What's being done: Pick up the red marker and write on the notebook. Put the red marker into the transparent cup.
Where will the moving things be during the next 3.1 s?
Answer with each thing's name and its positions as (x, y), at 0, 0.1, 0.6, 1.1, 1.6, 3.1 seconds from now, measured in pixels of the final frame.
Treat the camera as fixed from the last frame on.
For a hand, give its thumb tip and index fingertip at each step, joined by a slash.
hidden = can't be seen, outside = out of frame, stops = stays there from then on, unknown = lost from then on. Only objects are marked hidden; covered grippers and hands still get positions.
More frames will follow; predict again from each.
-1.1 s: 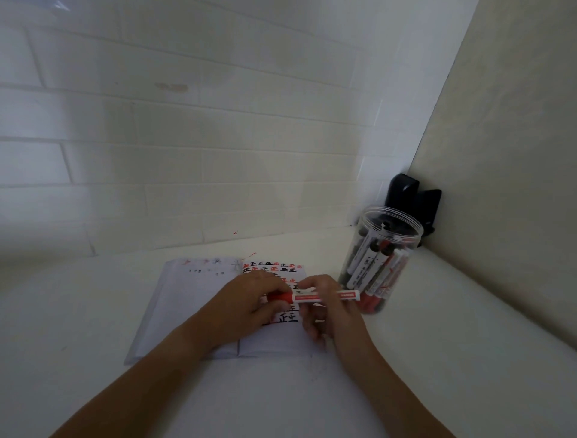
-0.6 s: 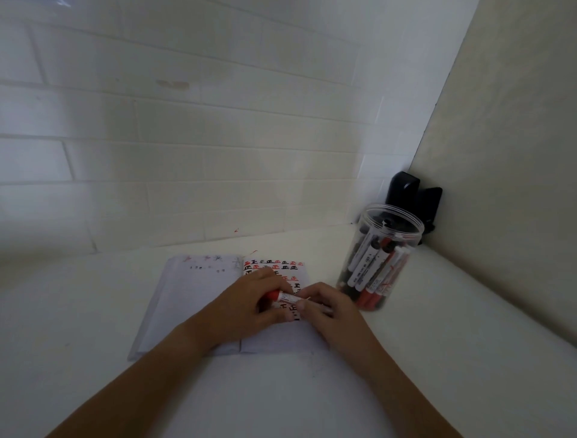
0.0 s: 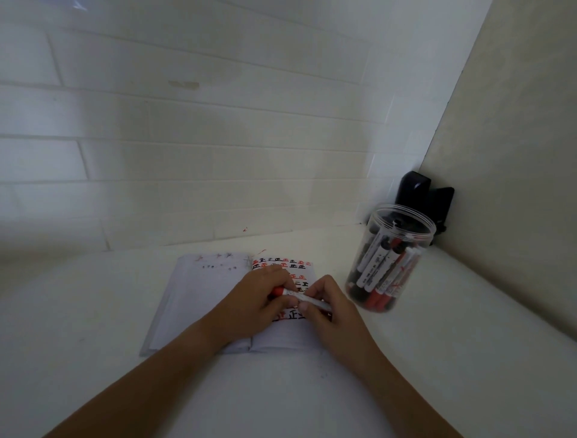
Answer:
red marker: (302, 298) (303, 297) (320, 286) (437, 168) hidden hidden
left hand: (297, 296)/(291, 293) (298, 295)/(294, 292) (287, 289)/(283, 274) (284, 305)/(289, 301) (295, 306)/(297, 302) (297, 304)/(300, 301)
right hand: (300, 302)/(310, 302) (304, 301)/(309, 299) (320, 282)/(327, 287) (446, 149)/(470, 143) (374, 207)/(391, 185) (370, 213)/(394, 237)

